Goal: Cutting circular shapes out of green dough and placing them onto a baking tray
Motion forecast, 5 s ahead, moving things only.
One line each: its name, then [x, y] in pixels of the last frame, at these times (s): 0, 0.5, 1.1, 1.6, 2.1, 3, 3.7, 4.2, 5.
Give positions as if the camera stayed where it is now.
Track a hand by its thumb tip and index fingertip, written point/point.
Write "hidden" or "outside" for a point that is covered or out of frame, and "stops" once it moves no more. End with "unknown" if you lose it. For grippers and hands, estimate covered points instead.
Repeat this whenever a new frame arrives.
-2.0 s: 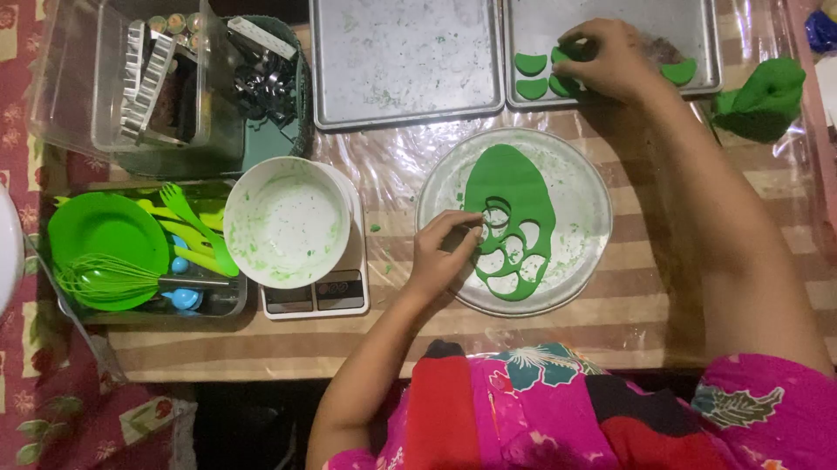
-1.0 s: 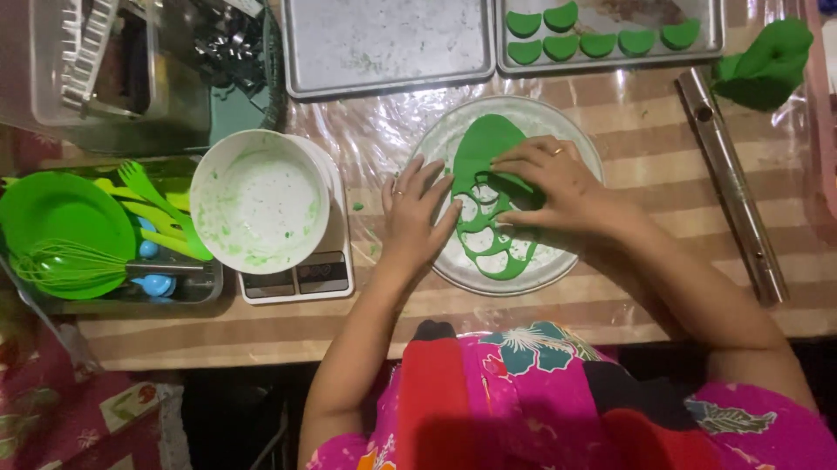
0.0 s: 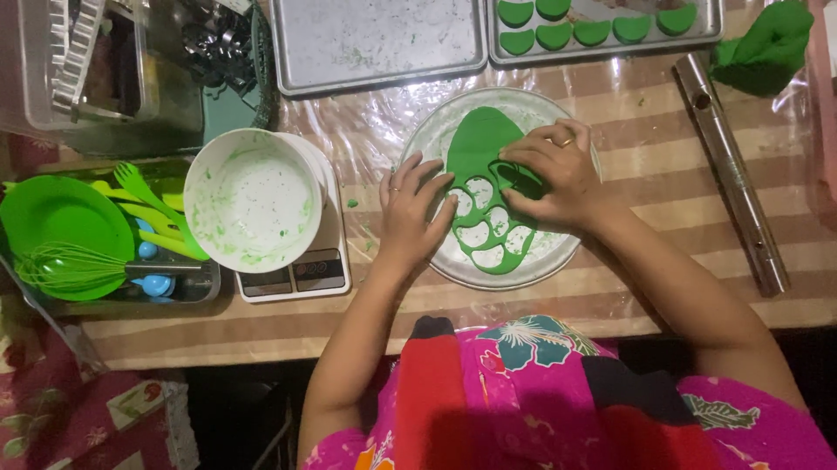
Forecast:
left hand: [455, 199]/[452, 179] [455, 198]/[452, 179] [456, 199]/[453, 180] [455, 199]/[452, 180] [455, 199]/[452, 180] [456, 198]/[452, 179] [491, 222]/[482, 184] [505, 214]/[501, 176] [490, 202]/[487, 180]
right hand: [500, 189]/[501, 159] [500, 194]/[502, 161] [502, 191]/[497, 161] [516, 174]/[502, 155] [499, 187]/[496, 163] [496, 184]/[492, 169] [496, 186]/[497, 169] [504, 173]/[507, 165] [506, 177]/[509, 168]

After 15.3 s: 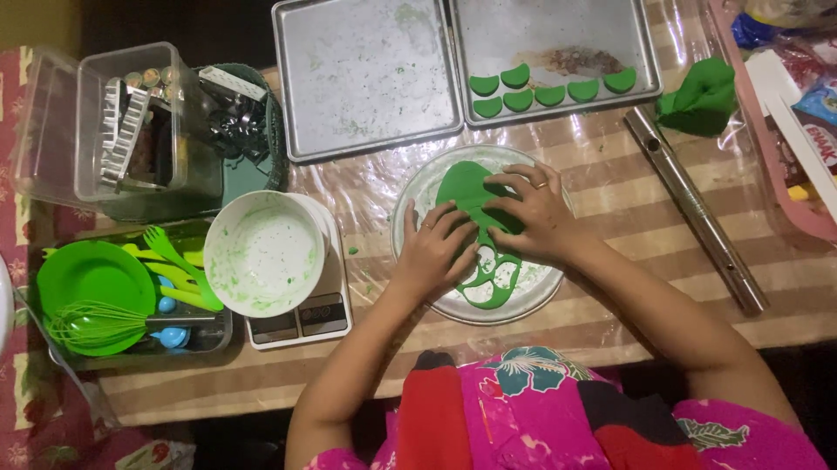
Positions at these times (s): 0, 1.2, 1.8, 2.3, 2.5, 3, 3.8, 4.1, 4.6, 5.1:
small metal cookie cutter: [497, 218] [498, 218] [494, 218] [490, 218] [482, 217] [479, 222] [479, 221] [481, 217] stops
left hand: [478, 245]/[475, 228] [478, 243]/[475, 228] [471, 238]/[466, 217] [472, 239]/[466, 220] [473, 238]/[463, 205] stops
right hand: [488, 228]/[484, 208] [487, 229]/[484, 208] [489, 231]/[480, 206] [489, 234]/[478, 208] [483, 234]/[471, 207] [484, 234]/[468, 215] [483, 235]/[471, 214] [488, 225]/[474, 209] stops

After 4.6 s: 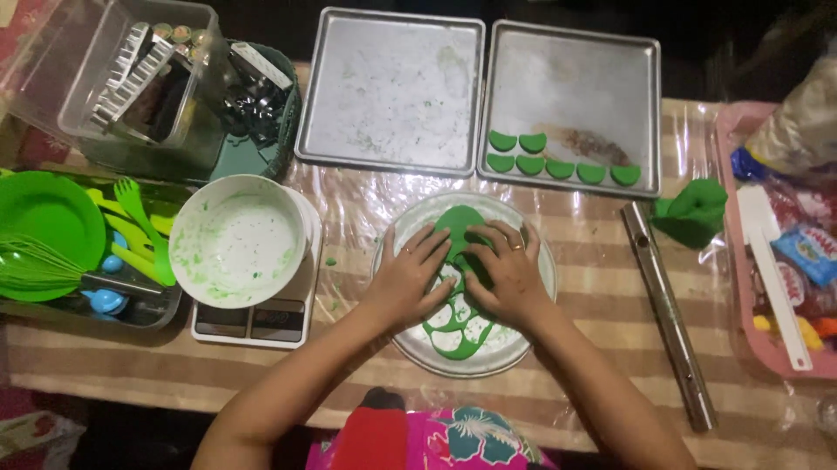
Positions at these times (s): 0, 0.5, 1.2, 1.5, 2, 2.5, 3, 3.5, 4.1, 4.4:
left hand: [455, 282]/[450, 245] [454, 281]/[450, 243] [455, 285]/[457, 259] [462, 279]/[460, 264] [460, 279]/[463, 264] [458, 281]/[463, 265] [458, 280]/[463, 265] [464, 290]/[468, 248] [464, 276]/[458, 235] [465, 283]/[461, 242]
right hand: [466, 275]/[464, 251] [459, 273]/[467, 254] [462, 269]/[468, 254] [460, 274]/[469, 257] [464, 271]/[472, 261] [480, 265]/[468, 251] [478, 270]/[470, 258] [476, 262]/[472, 254] [453, 289]/[460, 256] [451, 293]/[458, 259]

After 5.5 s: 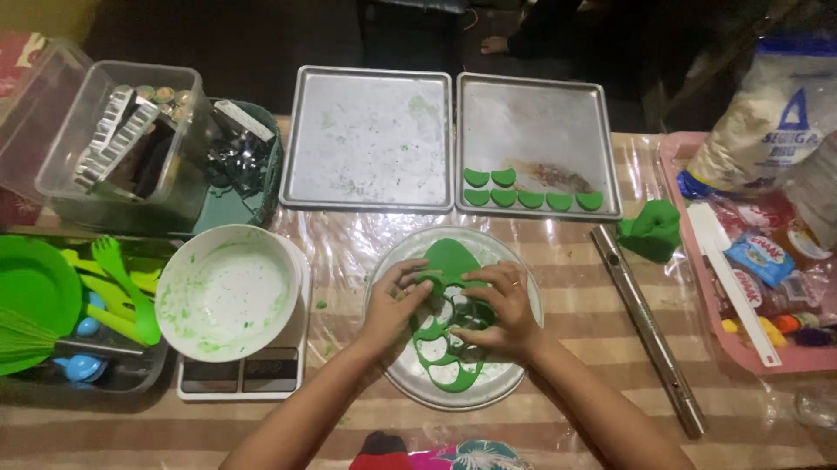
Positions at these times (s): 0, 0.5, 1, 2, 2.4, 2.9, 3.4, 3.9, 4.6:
small metal cookie cutter: [472, 313] [465, 301] [464, 301] [465, 302] [466, 301] [466, 299] [470, 294] [467, 301] [465, 302]
green dough crescent: [430, 278] [447, 295] [451, 300] [447, 304] [448, 304] [445, 302] [447, 297] [446, 298] [456, 299]
left hand: [429, 284]/[426, 261] [445, 302]/[442, 275] [445, 305]/[443, 281] [447, 311]/[444, 286] [448, 311]/[447, 286] [444, 307]/[441, 280] [443, 302]/[440, 278] [446, 304]/[442, 279] [447, 303]/[451, 292]
right hand: [449, 332]/[463, 297] [451, 308]/[455, 291] [454, 306]/[455, 294] [457, 307]/[455, 298] [460, 302]/[459, 300] [461, 302]/[462, 295] [471, 293]/[465, 297] [456, 309]/[458, 295] [464, 303]/[464, 289]

